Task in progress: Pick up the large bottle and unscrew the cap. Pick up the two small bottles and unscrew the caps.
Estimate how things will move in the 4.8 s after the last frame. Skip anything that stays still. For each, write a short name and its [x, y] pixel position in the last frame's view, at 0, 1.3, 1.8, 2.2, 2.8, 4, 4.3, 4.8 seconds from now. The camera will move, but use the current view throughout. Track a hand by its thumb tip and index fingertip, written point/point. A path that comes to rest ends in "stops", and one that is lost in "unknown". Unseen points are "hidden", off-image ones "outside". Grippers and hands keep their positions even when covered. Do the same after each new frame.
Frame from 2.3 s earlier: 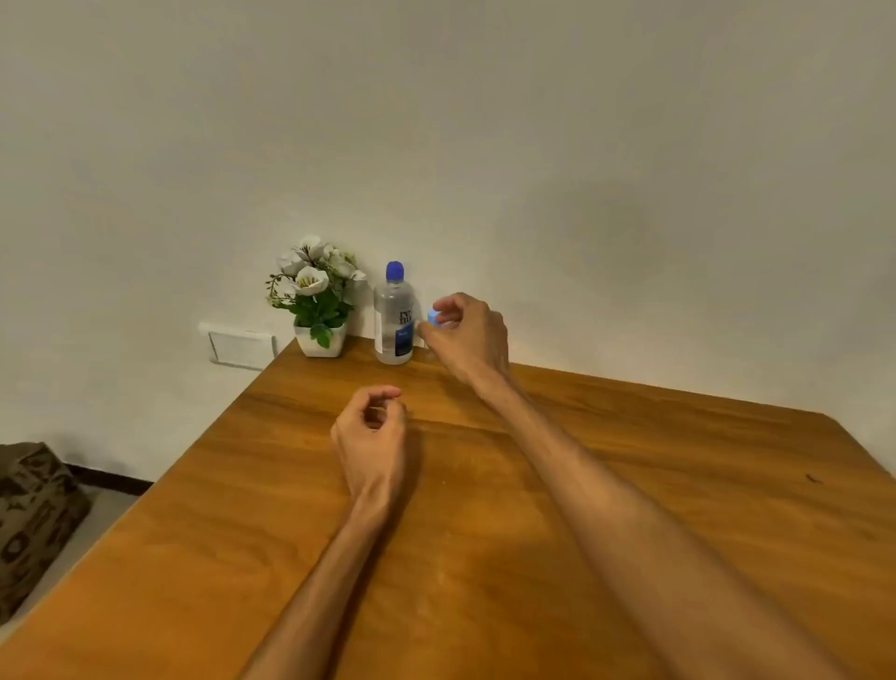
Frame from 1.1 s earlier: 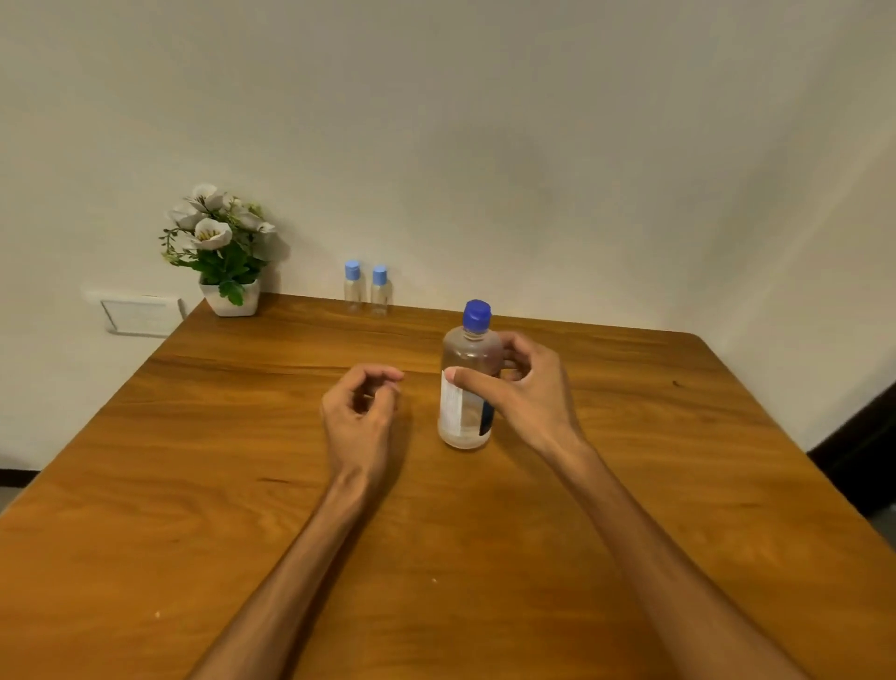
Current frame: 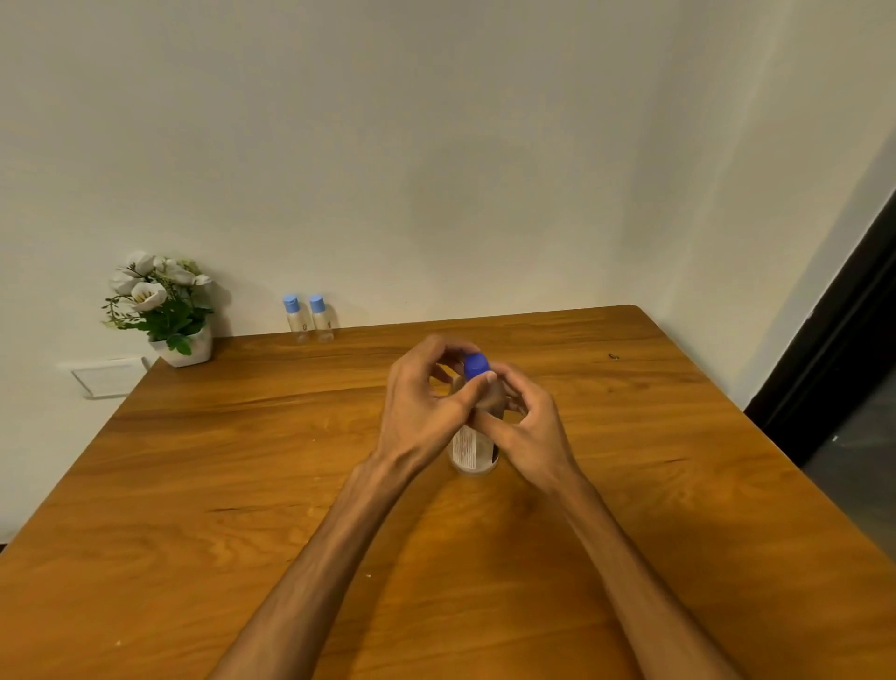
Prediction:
large clear bottle with label: [475, 428] [490, 411] stops
dark blue cap: [476, 366] [443, 380] [452, 405] stops
small clear bottle: [297, 327] [297, 327] [297, 327] [297, 327] [297, 327] [299, 320] [299, 347] [365, 448]
small clear bottle: [322, 327] [322, 327] [322, 327] [322, 327] [322, 327] [337, 324] [332, 352] [417, 471]
light blue cap: [291, 303] [291, 303] [291, 303] [291, 303] [291, 303] [294, 303] [293, 328] [364, 420]
light blue cap: [316, 303] [316, 303] [316, 303] [316, 303] [316, 303] [334, 297] [330, 327] [413, 440]
left hand: [486, 375]/[474, 348] [450, 384]/[439, 362] [455, 413]/[450, 400] [455, 421]/[437, 390] [297, 393]/[303, 383] [311, 306]/[287, 307] [308, 331]/[304, 339] [390, 432]/[375, 427]
right hand: [460, 409]/[473, 362] [469, 402]/[501, 355] [467, 408]/[502, 355] [514, 424]/[534, 400] [314, 362]/[324, 350] [326, 309]/[333, 301] [318, 333]/[326, 339] [401, 455]/[411, 433]

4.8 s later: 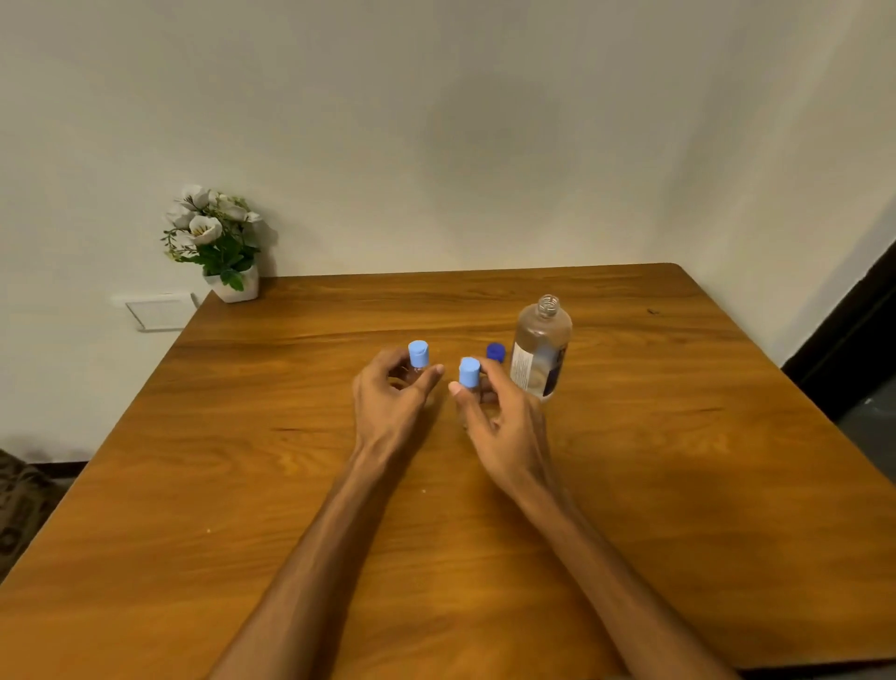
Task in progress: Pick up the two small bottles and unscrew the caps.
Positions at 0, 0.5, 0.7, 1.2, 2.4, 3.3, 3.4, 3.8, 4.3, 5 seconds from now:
small clear bottle: [419, 380] [430, 394] [431, 394] hidden [437, 396] [437, 396] [438, 398] [447, 443] [439, 463] [432, 452]
small clear bottle: [470, 401] [483, 411] [487, 408] [491, 413] [481, 403] [492, 409] stops
light blue cap: [419, 353] [429, 367] [430, 367] [433, 363] [433, 363] [433, 363] [435, 366] [433, 408] [420, 428] [374, 398]
light blue cap: [469, 372] [483, 385] [487, 379] [482, 379] [428, 358] [408, 376] stops
left hand: [442, 366]/[427, 361] [458, 389]/[438, 381] [462, 397]/[434, 377] [496, 377]/[495, 352] [428, 365]/[416, 348] [436, 379]/[430, 358] [446, 379]/[432, 367] [445, 421]/[440, 410] [448, 418]/[415, 432] [402, 392]/[377, 384]
right hand: [458, 385]/[465, 367] [471, 416]/[485, 383] [473, 410]/[487, 386] [483, 423]/[472, 394] [470, 419]/[484, 390] [477, 424]/[494, 381] [473, 427]/[495, 379] [471, 458]/[484, 416] [433, 471]/[440, 461] [414, 464]/[433, 434]

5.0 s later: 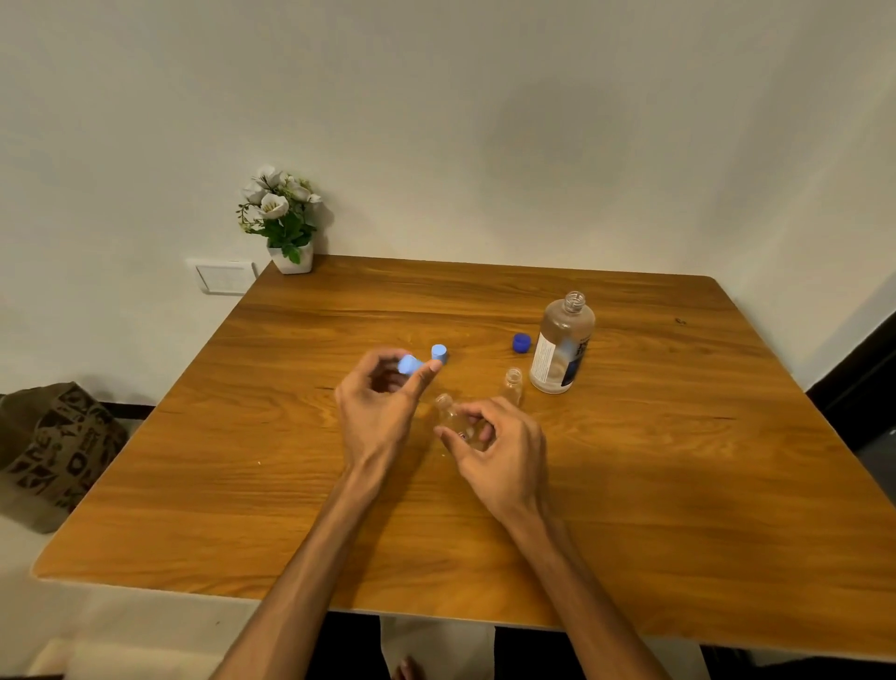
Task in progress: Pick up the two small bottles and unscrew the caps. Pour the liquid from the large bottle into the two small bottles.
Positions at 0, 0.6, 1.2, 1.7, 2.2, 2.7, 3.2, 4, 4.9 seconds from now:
large clear bottle with label: [563, 345] [563, 345] [563, 345] [563, 345] [568, 343] [571, 389] [543, 387] [539, 381] [533, 373]
small clear bottle: [455, 421] [471, 410] [475, 404] [464, 398] [470, 397] [476, 414] [469, 414] stops
left hand: [434, 365]/[414, 355] [422, 370]/[402, 350] [483, 414]/[482, 388] [478, 397]/[468, 378] [482, 399]/[470, 377] [495, 420]/[480, 392] [488, 419]/[470, 387] [483, 420]/[465, 390] [483, 417]/[460, 386]
right hand: [438, 429]/[457, 406] [450, 411]/[470, 383] [465, 416]/[479, 390] [564, 379]/[595, 351] [541, 351]/[586, 318] [550, 417]/[587, 348] [547, 414]/[553, 349] [549, 400]/[549, 340] [547, 391]/[541, 331]

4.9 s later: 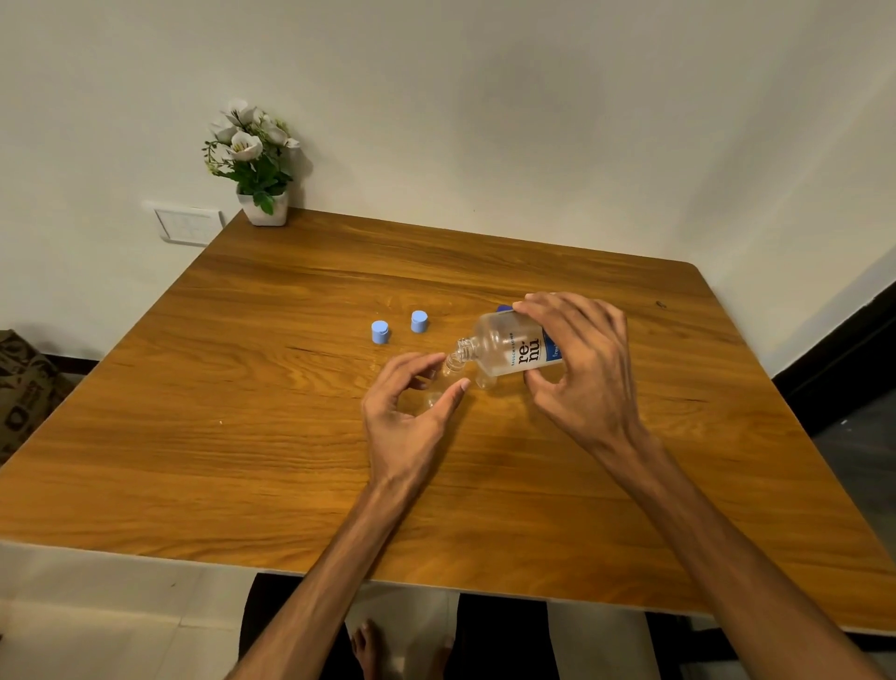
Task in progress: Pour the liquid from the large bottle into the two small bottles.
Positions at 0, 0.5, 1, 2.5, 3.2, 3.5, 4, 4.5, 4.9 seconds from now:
large clear bottle with label: [518, 342] [525, 303] [522, 268] [515, 266] stops
small clear bottle: [442, 380] [439, 324] [450, 297] [452, 304] stops
left hand: [463, 384]/[442, 352] [463, 332]/[442, 304] [467, 304]/[447, 278] stops
right hand: [530, 362]/[529, 299] [530, 328]/[536, 263] [530, 297]/[533, 234] [526, 286]/[521, 233] stops

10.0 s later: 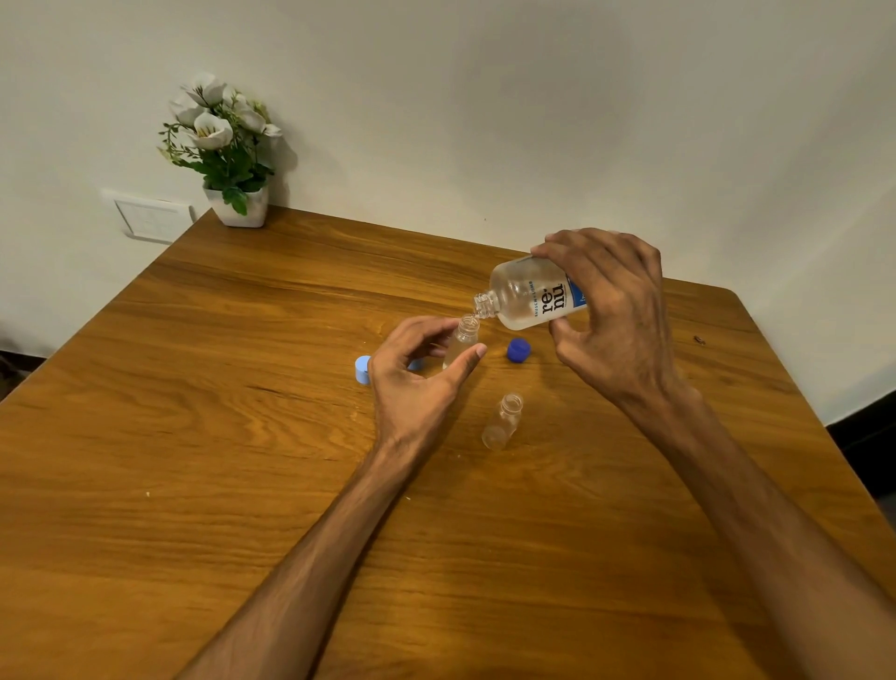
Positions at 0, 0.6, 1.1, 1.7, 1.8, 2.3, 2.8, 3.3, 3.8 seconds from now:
large clear bottle with label: [540, 290] [536, 295] [538, 310] [565, 342] [572, 350] [576, 357] [602, 366] [596, 368] [588, 333]
small clear bottle: [504, 421] [504, 421] [504, 421] [504, 421] [504, 421] [504, 421] [506, 420] [502, 400] [495, 373]
left hand: [476, 348]/[454, 319] [474, 348]/[453, 320] [473, 348]/[452, 319] [476, 353]/[455, 325] [474, 353]/[454, 325] [469, 357]/[436, 320] [505, 424]/[498, 390] [515, 410]/[503, 379] [510, 387]/[494, 348]
right hand: [561, 310]/[551, 245] [554, 315]/[545, 251] [541, 339]/[548, 274] [538, 363]/[585, 310] [543, 368]/[593, 319] [549, 376]/[601, 324] [570, 392]/[611, 328] [586, 398]/[612, 327] [589, 365]/[601, 291]

